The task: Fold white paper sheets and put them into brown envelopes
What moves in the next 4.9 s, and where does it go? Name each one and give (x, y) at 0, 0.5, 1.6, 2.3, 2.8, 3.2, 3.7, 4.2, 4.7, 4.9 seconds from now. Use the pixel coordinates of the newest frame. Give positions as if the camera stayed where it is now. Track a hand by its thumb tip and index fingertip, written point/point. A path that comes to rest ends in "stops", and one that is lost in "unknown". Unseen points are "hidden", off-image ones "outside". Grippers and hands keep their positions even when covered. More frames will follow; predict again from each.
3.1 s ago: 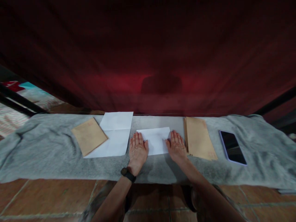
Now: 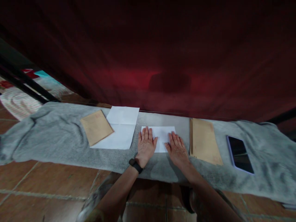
left hand: (155, 138)/(150, 129) (164, 148)/(163, 138) (153, 147)/(149, 135) (166, 157)/(165, 144) (164, 158)/(161, 144) (158, 155)/(154, 142) (155, 153)/(152, 141) (154, 153)/(152, 141) (155, 153)/(150, 140) (153, 150)/(148, 139)
right hand: (167, 144)/(170, 134) (167, 144)/(170, 135) (169, 144)/(174, 134) (169, 144)/(174, 134) (169, 144)/(174, 134) (168, 144)/(174, 134) (164, 148)/(167, 135) (159, 154)/(160, 141) (165, 150)/(167, 139) (166, 149)/(169, 139)

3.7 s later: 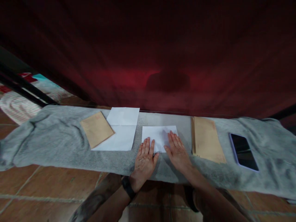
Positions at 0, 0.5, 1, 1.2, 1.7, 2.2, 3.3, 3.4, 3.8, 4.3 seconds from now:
left hand: (157, 154)/(154, 141) (156, 154)/(154, 141) (157, 153)/(152, 140) (155, 151)/(150, 139) (159, 145)/(154, 134) (166, 140)/(162, 131) unknown
right hand: (166, 148)/(168, 135) (161, 154)/(162, 141) (167, 150)/(168, 139) (168, 149)/(171, 138) (168, 149)/(171, 138) (169, 149)/(171, 138) (170, 144)/(173, 135) (170, 141)/(173, 132) (162, 138)/(163, 130) (158, 138)/(159, 130)

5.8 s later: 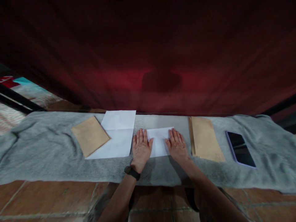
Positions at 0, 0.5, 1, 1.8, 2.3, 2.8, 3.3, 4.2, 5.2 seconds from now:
folded white paper sheet: (159, 142) (159, 142) (159, 142) (159, 142) (159, 142) (159, 142) (159, 142) (163, 138) (156, 129)
left hand: (151, 139)/(145, 131) (151, 139)/(144, 131) (151, 139)/(145, 131) (151, 140)/(145, 131) (151, 140)/(146, 131) (151, 140)/(145, 131) (151, 140)/(145, 131) (172, 154)/(168, 138) (153, 143)/(148, 144)
right hand: (166, 140)/(170, 131) (170, 143)/(175, 133) (171, 143)/(176, 133) (165, 150)/(165, 139) (170, 146)/(173, 135) (176, 141)/(178, 136) (177, 140)/(178, 140) (178, 136)/(176, 135) (171, 140)/(166, 137)

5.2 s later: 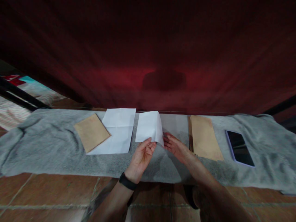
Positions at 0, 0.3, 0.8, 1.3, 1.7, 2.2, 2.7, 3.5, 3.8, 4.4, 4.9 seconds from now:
folded white paper sheet: (155, 127) (154, 129) (158, 138) (158, 140) stops
left hand: (151, 140)/(147, 141) (150, 141)/(145, 142) (145, 146)/(141, 137) (153, 148)/(153, 137) (164, 157)/(162, 142) (166, 160)/(162, 143) (171, 170)/(161, 149) (170, 175)/(164, 156) (159, 159)/(162, 158) (161, 143)/(160, 134) (160, 140)/(160, 131)
right hand: (169, 137)/(165, 135) (168, 137)/(166, 135) (174, 144)/(171, 140) (174, 146)/(173, 141) (174, 147)/(173, 140) (167, 147)/(164, 139) (160, 146)/(157, 139) (158, 143)/(156, 135) (160, 150)/(155, 142) (161, 163)/(156, 154) (162, 163)/(156, 157)

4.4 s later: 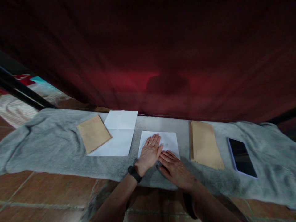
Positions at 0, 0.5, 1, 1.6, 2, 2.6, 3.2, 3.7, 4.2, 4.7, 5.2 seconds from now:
left hand: (161, 148)/(161, 138) (161, 144)/(160, 135) (160, 143)/(159, 134) (157, 143)/(154, 133) (152, 143)/(146, 133) (160, 158)/(160, 145) (155, 155)/(152, 142) stops
right hand: (161, 168)/(156, 158) (161, 169)/(155, 162) (162, 167)/(155, 162) (162, 167)/(156, 160) (163, 166)/(157, 161) (165, 154)/(161, 146) (162, 153)/(163, 142) (166, 152)/(170, 140) (164, 154)/(167, 141) (156, 163)/(158, 148) (159, 162)/(162, 147)

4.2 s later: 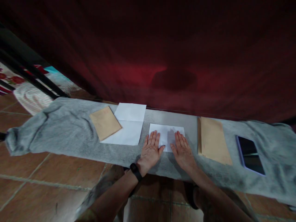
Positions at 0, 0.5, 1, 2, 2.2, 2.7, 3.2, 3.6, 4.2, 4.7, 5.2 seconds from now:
right hand: (172, 146)/(176, 133) (164, 153)/(166, 140) (167, 153)/(171, 139) (174, 152)/(180, 139) (175, 153)/(183, 139) (176, 151)/(181, 138) (164, 148)/(164, 137) (164, 141)/(165, 132) (166, 137)/(167, 129) (170, 135)/(173, 127) (172, 136)/(178, 128)

